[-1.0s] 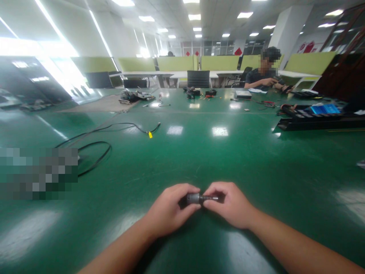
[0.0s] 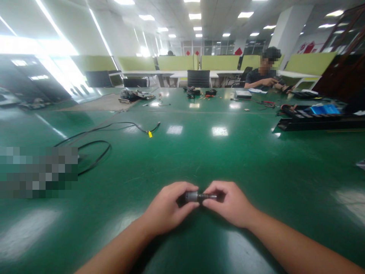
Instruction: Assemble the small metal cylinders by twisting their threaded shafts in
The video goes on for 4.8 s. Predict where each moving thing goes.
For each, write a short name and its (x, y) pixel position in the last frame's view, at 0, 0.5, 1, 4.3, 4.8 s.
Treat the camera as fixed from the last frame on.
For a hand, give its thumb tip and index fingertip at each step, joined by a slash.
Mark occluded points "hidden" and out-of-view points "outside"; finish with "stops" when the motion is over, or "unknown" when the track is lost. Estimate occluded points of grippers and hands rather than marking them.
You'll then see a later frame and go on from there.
small metal cylinder with threaded shaft: (193, 196) (192, 195) (190, 193) (8, 261) (8, 261)
right hand: (205, 202)/(205, 201) (206, 201)/(206, 200) (206, 198)/(208, 198) (202, 251)/(185, 210) (202, 253)/(185, 213)

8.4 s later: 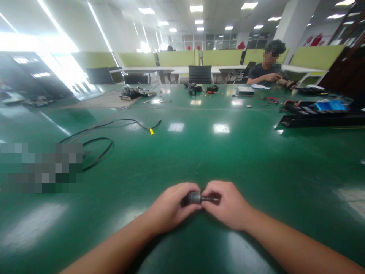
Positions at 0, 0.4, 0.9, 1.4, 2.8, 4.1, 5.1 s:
small metal cylinder with threaded shaft: (196, 198) (195, 197) (194, 197) (193, 195) (191, 193) (187, 189) (186, 188)
left hand: (199, 206)/(200, 197) (198, 206)/(199, 196) (197, 204)/(200, 194) (196, 203)/(198, 192) (194, 200)/(196, 189) (190, 196)/(192, 186) (188, 196)/(190, 185)
right hand: (204, 204)/(204, 204) (204, 203)/(204, 204) (205, 202)/(204, 202) (205, 202)/(206, 202) (205, 199)/(206, 198) (206, 193)/(207, 193) (207, 194)/(207, 193)

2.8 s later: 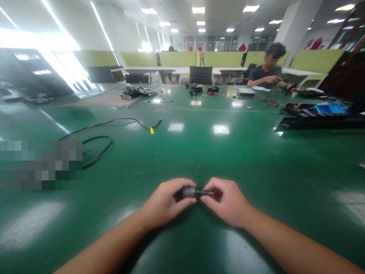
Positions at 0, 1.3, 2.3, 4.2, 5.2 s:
small metal cylinder with threaded shaft: (190, 193) (187, 189) (185, 188) (11, 247) (11, 247)
left hand: (194, 200)/(195, 189) (190, 196)/(192, 186) (188, 195)/(190, 185) (118, 230)/(118, 210) unknown
right hand: (205, 199)/(205, 198) (206, 193)/(206, 193) (206, 194)/(207, 193) (197, 226)/(193, 214) (201, 239)/(191, 224)

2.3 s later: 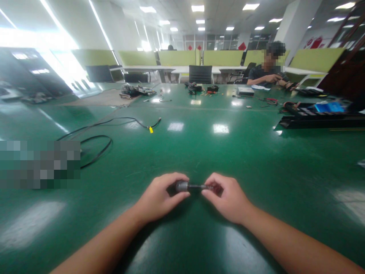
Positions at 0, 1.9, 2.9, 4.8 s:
small metal cylinder with threaded shaft: (184, 186) (9, 245) (9, 245) (127, 177)
left hand: (187, 194)/(189, 183) (117, 228)/(117, 209) unknown
right hand: (205, 192)/(206, 192) (196, 224)/(192, 212) (200, 237)/(190, 222) (197, 218)/(194, 204)

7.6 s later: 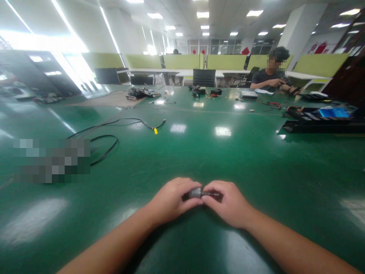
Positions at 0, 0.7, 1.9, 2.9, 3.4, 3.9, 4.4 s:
small metal cylinder with threaded shaft: (197, 193) (196, 192) (196, 192) (194, 189) (192, 187) (190, 186) (189, 184)
left hand: (201, 203)/(202, 191) (201, 201)/(201, 189) (201, 201)/(200, 188) (198, 198)/(198, 186) (196, 196)/(197, 183) (194, 194)/(195, 181) (193, 192)/(194, 180)
right hand: (204, 198)/(202, 198) (204, 196)/(203, 197) (204, 197)/(204, 199) (206, 194)/(205, 196) (206, 192)/(206, 194) (208, 189)/(208, 194) (209, 186)/(209, 192)

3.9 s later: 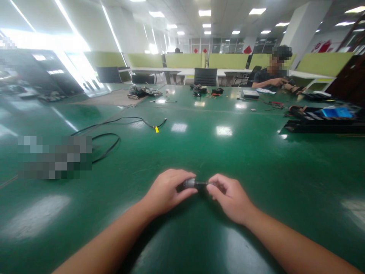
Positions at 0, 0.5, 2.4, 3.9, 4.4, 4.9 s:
small metal cylinder with threaded shaft: (191, 183) (190, 182) (21, 236) (21, 236) (21, 236) (141, 204)
left hand: (194, 192)/(195, 179) (193, 190)/(195, 178) (142, 215)/(142, 195) unknown
right hand: (208, 187)/(208, 192) (209, 184)/(209, 190) (203, 216)/(195, 206) (204, 237)/(191, 216) (205, 239)/(191, 217) (205, 237)/(196, 217)

